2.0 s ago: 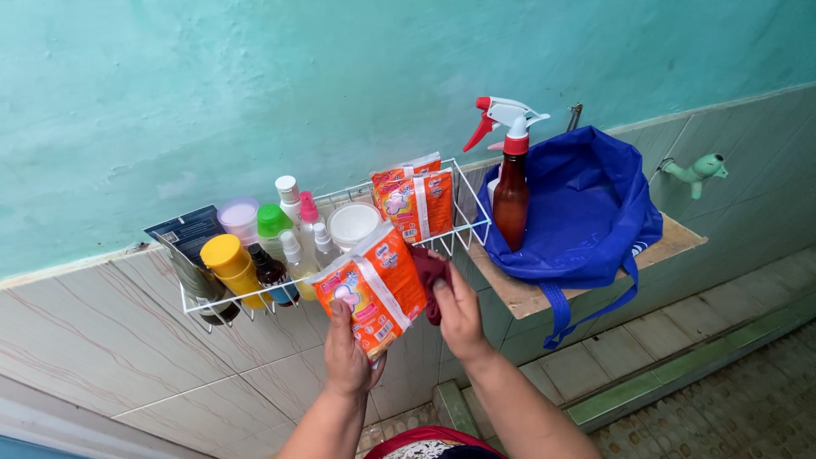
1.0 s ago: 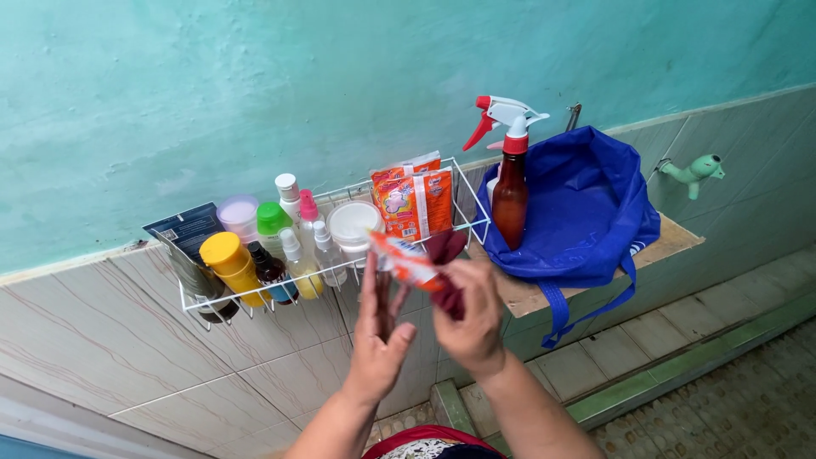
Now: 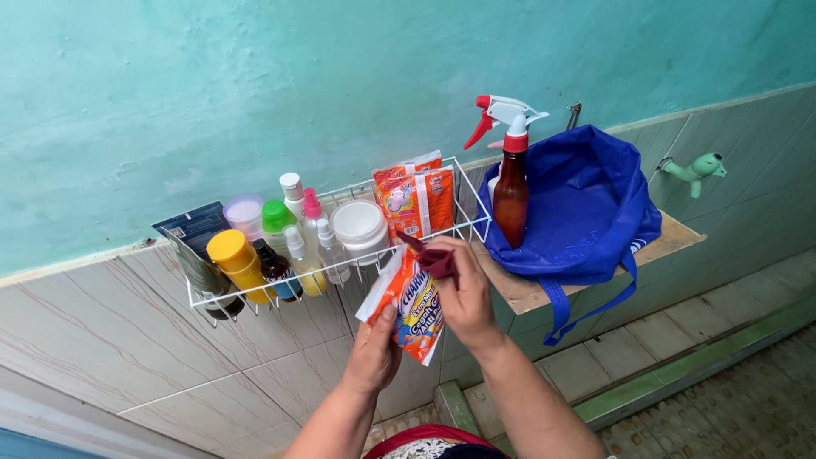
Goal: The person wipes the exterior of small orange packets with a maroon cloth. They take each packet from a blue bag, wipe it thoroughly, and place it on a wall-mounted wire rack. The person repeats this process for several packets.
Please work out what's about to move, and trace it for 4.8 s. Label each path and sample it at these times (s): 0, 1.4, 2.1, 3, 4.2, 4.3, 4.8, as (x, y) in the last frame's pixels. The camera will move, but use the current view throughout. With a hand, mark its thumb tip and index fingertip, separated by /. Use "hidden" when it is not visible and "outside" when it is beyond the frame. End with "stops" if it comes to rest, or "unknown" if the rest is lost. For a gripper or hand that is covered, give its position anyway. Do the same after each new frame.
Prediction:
orange Charm packet: (408, 303) (394, 316) (361, 319) (349, 311) (360, 287) (358, 280) (347, 250)
maroon cloth: (432, 259) (418, 277) (363, 274) (363, 264) (377, 260) (378, 258) (355, 286)
left hand: (392, 311)/(406, 283) (379, 314)/(390, 264) (350, 297)/(379, 283) (333, 289)/(361, 276) (353, 298)/(376, 273) (344, 289)/(370, 266) (308, 262)/(339, 241)
right hand: (436, 274)/(427, 249) (428, 286)/(417, 263) (379, 284)/(364, 267) (371, 273)/(358, 256) (378, 293)/(362, 248) (366, 301)/(354, 254) (330, 340)/(315, 299)

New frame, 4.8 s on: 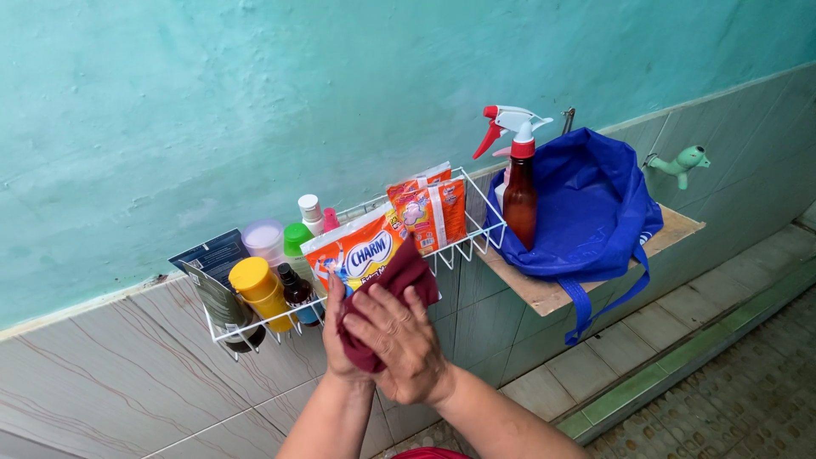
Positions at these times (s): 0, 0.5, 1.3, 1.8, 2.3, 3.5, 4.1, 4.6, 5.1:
orange Charm packet: (370, 265) (375, 285) (377, 296) (365, 285) (373, 305) (397, 318) (388, 330) (379, 337) (380, 323)
maroon cloth: (385, 300) (402, 273) (386, 271) (353, 333) (396, 283) (372, 295) (398, 271) (379, 293) (404, 274)
left hand: (331, 281)/(360, 257) (352, 288)/(379, 263) (370, 303)/(393, 278) (320, 306)/(344, 279) (343, 310)/(370, 282) (371, 324)/(392, 297) (372, 321)/(400, 306) (355, 317)/(391, 314) (344, 314)/(386, 302)
right hand: (366, 358)/(347, 317) (410, 295)/(400, 250) (392, 288)/(382, 251) (364, 357)/(348, 315) (402, 306)/(400, 261) (385, 321)/(369, 274) (410, 297)/(403, 252) (389, 317)/(383, 268) (410, 302)/(412, 255)

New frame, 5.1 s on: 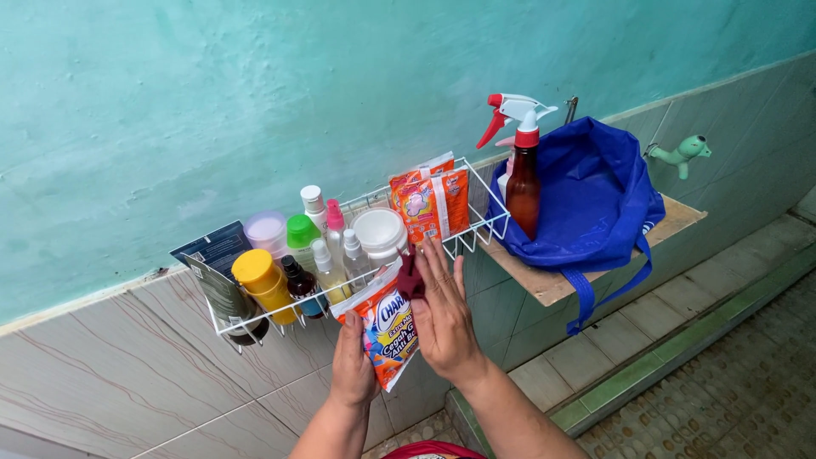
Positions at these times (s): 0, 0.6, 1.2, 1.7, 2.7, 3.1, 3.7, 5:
orange Charm packet: (384, 324) (392, 309) (370, 303) (391, 333) (368, 302) (378, 324) (366, 304) (381, 307)
maroon cloth: (409, 274) (354, 309) (357, 336) (404, 268) (356, 348) (405, 282) (339, 360) (409, 270)
left hand: (347, 315)/(390, 302) (344, 326)/(379, 290) (316, 314)/(354, 270) (353, 321)/(394, 304) (313, 315)/(350, 287) (326, 312)/(368, 289) (309, 307)/(348, 279) (326, 295)/(371, 271)
right hand: (416, 303)/(418, 254) (360, 338)/(350, 288) (365, 364)/(355, 314) (411, 294)/(408, 244) (362, 383)/(353, 325) (410, 309)/(409, 258) (339, 397)/(328, 340) (419, 295)/(409, 250)

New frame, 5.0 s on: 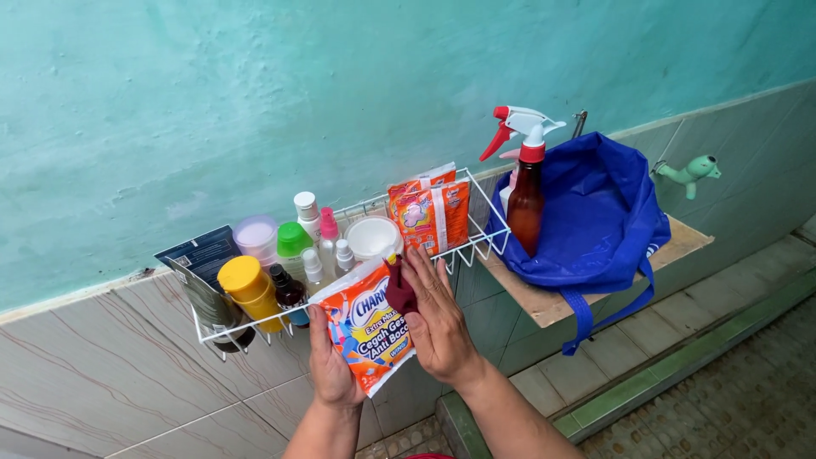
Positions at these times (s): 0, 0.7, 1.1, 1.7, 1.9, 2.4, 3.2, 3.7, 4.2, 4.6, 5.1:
orange Charm packet: (370, 324) (394, 296) (412, 295) (438, 335) (436, 338) (437, 335) (422, 311) (429, 349) (407, 308) (416, 329) (417, 334)
maroon cloth: (400, 288) (391, 367) (419, 341) (448, 305) (462, 312) (485, 296) (426, 317) (434, 291) (403, 372) (419, 331) (460, 290)
left hand: (313, 309)/(361, 285) (333, 302)/(371, 274) (353, 300)/(389, 269) (427, 326)/(437, 311) (425, 325)/(436, 312) (419, 330)/(429, 312) (379, 324)/(404, 303) (389, 330)/(422, 305) (362, 330)/(380, 310) (366, 331)/(398, 292) (399, 331)/(404, 301)
right hand: (410, 314)/(401, 267) (402, 403)/(384, 346) (428, 365)/(416, 320) (457, 323)/(431, 287) (467, 307)/(447, 269) (488, 282)/(465, 263) (439, 365)/(421, 316) (452, 318)/(434, 278) (425, 409)/(398, 359) (431, 359)/(417, 317) (467, 301)/(445, 278)

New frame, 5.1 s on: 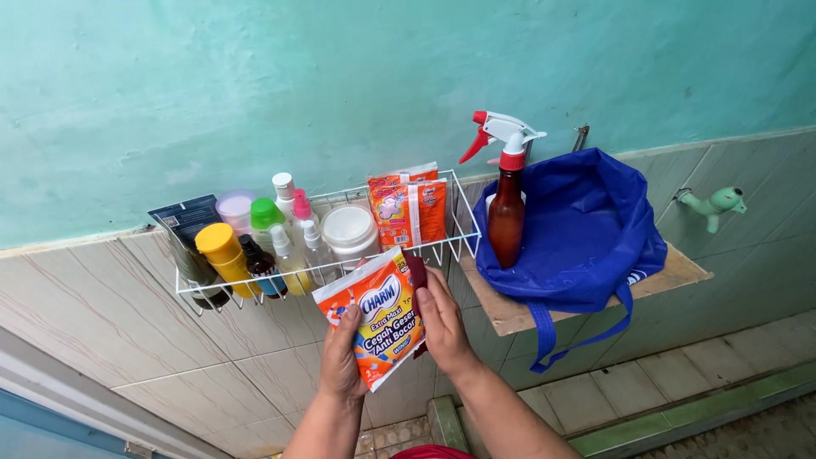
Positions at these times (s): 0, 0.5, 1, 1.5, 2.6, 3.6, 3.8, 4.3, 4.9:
orange Charm packet: (375, 317) (377, 315) (412, 284) (378, 292) (363, 309) (386, 318) (373, 303) (370, 309) (362, 327)
maroon cloth: (417, 280) (429, 316) (461, 291) (375, 317) (396, 287) (373, 286) (354, 307) (361, 316) (377, 290)
left hand: (354, 311)/(371, 286) (362, 304)/(362, 268) (374, 316)/(337, 267) (372, 341)/(371, 272) (336, 315)/(359, 287) (355, 315)/(382, 290) (327, 314)/(356, 291) (327, 319)/(358, 292) (324, 325)/(360, 302)
right hand: (420, 291)/(406, 268) (406, 312)/(400, 281) (438, 291)/(447, 257) (377, 357)/(371, 312) (399, 329)/(392, 286) (374, 342)/(364, 290) (359, 370)/(345, 322) (367, 366)/(353, 320) (382, 332)/(371, 286)

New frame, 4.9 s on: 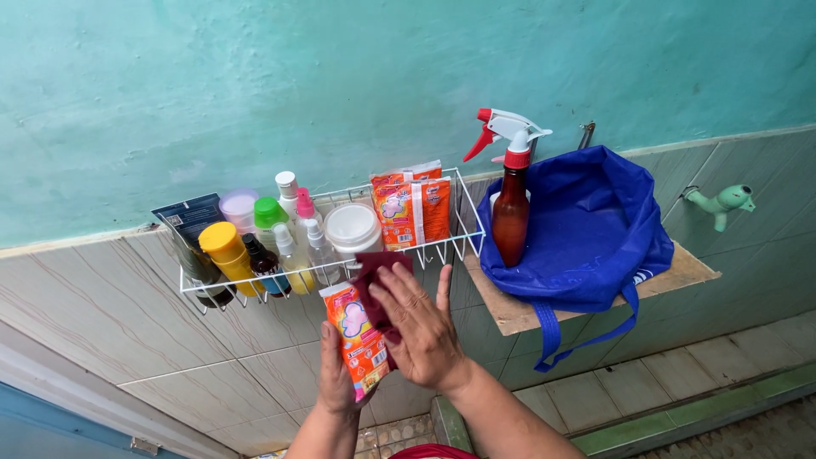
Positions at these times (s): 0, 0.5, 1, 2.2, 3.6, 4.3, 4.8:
orange Charm packet: (365, 328) (346, 322) (326, 312) (359, 315) (363, 294) (340, 274) (357, 298)
maroon cloth: (380, 291) (386, 299) (433, 348) (372, 350) (356, 321) (336, 313) (344, 284)
left hand: (326, 325)/(362, 302) (300, 319)/(337, 286) (282, 326)/(315, 286) (370, 342)/(382, 314) (327, 320)/(369, 288) (300, 288)/(338, 261) (328, 299)/(360, 271)
right hand: (385, 333)/(374, 287) (393, 342)/(380, 298) (443, 329)/(429, 307) (391, 397)/(370, 352) (370, 364)/(353, 309) (341, 357)/(334, 299) (351, 318)/(347, 266)

